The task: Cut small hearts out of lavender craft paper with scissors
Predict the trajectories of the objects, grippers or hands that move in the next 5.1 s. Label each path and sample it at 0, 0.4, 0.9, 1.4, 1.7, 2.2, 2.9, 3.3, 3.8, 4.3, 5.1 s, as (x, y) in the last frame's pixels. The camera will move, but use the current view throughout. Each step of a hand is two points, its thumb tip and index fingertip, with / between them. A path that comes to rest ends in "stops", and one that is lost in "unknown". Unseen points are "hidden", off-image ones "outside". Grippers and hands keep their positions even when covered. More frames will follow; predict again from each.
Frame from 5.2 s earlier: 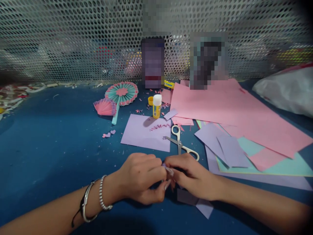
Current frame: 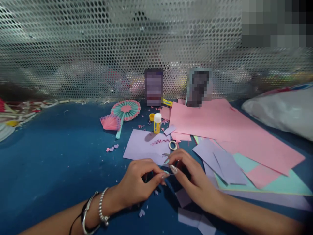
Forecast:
small lavender paper heart cutout: (165, 175) (164, 168) (161, 163) (162, 162) (164, 163) (166, 165) stops
left hand: (165, 173)/(164, 181) (163, 166)/(164, 168) (160, 164)/(163, 162) (161, 163)/(165, 161) (161, 164)/(165, 161) (164, 168)/(168, 167) (165, 168)/(170, 167) (164, 167)/(170, 163) (164, 167)/(170, 163) (162, 164)/(171, 164) (164, 166)/(170, 161)

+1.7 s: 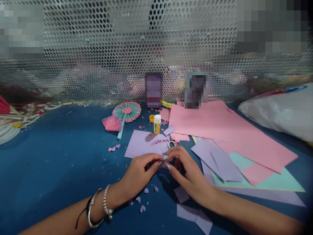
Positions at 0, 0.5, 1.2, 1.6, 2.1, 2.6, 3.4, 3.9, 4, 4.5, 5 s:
left hand: (161, 163)/(165, 160) (164, 166)/(168, 165) (165, 166)/(169, 166) (164, 165)/(169, 162) (163, 166)/(169, 162) (162, 162)/(171, 162) (164, 165)/(169, 160) (163, 162)/(170, 163) (162, 161)/(169, 165) (164, 163)/(170, 165) (163, 164)/(168, 161)

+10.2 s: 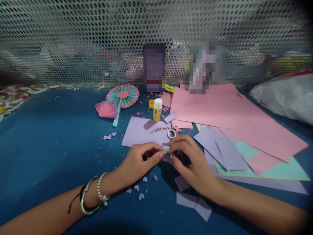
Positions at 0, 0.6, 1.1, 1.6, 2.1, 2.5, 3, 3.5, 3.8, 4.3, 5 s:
small lavender paper heart cutout: (166, 150) (166, 151) (165, 150) (166, 151) (164, 158) (164, 159) (166, 160) (167, 159) (166, 158) (166, 152) (163, 155)
left hand: (163, 153)/(167, 154) (163, 155)/(167, 153) (163, 153)/(168, 153) (161, 153)/(165, 155) (161, 157)/(165, 157) (160, 162)/(163, 161) (161, 163)/(163, 164) (166, 160)/(165, 164) (168, 158)/(165, 164) (167, 150)/(166, 162) (165, 151)/(165, 159)
right hand: (174, 155)/(171, 154) (173, 153)/(169, 152) (173, 156)/(169, 155) (178, 154)/(172, 150) (169, 161)/(168, 163) (170, 162)/(167, 163) (171, 161)/(171, 167) (170, 161)/(173, 166) (173, 169)/(175, 170) stops

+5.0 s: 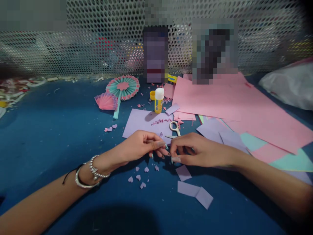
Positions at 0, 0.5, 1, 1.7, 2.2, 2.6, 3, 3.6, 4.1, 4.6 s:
white-handled scissors: (178, 132) (178, 132) (178, 132) (183, 141) (183, 145) (189, 154) (195, 162) (198, 228) (195, 229) (197, 230)
small lavender paper heart cutout: (164, 146) (142, 155) (143, 158) (144, 175) (152, 203) (161, 204) (161, 208) (159, 202) (161, 211) (163, 214)
left hand: (166, 142)/(166, 150) (143, 149)/(145, 164) (142, 154)/(143, 171) (145, 172)/(152, 175) (155, 205)/(163, 200) (164, 213)/(163, 191) (165, 217)/(161, 203) (159, 204)/(154, 189) (159, 212)/(151, 206) (157, 214)/(152, 210)
right hand: (176, 159)/(176, 161) (175, 157)/(176, 159) (179, 163)/(181, 167) (204, 150)/(185, 139) (198, 152)/(186, 142) (199, 166)/(196, 152) (214, 167)/(201, 154) outside/(194, 234) outside outside

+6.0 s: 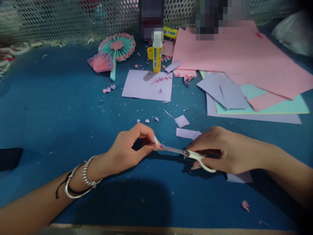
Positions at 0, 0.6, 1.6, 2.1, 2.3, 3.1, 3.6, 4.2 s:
white-handled scissors: (190, 154) (191, 151) (190, 153) (188, 155) (185, 157) (187, 160) stops
small lavender paper heart cutout: (161, 146) (162, 143) (161, 142) (160, 145) (157, 145) (154, 146) (156, 149) (156, 148)
left hand: (157, 147)/(154, 140) (159, 147)/(165, 142) (160, 145)/(161, 141) (160, 141)/(153, 152) (157, 140)/(152, 151) (155, 139)/(147, 152) (158, 142)/(149, 156) (158, 142)/(148, 155)
right hand: (200, 159)/(192, 166) (199, 158)/(192, 164) (200, 160)/(195, 165) (197, 161)/(190, 166) (193, 164)/(188, 168) (192, 171)/(187, 173) (194, 176)/(188, 176) (194, 172)/(186, 174)

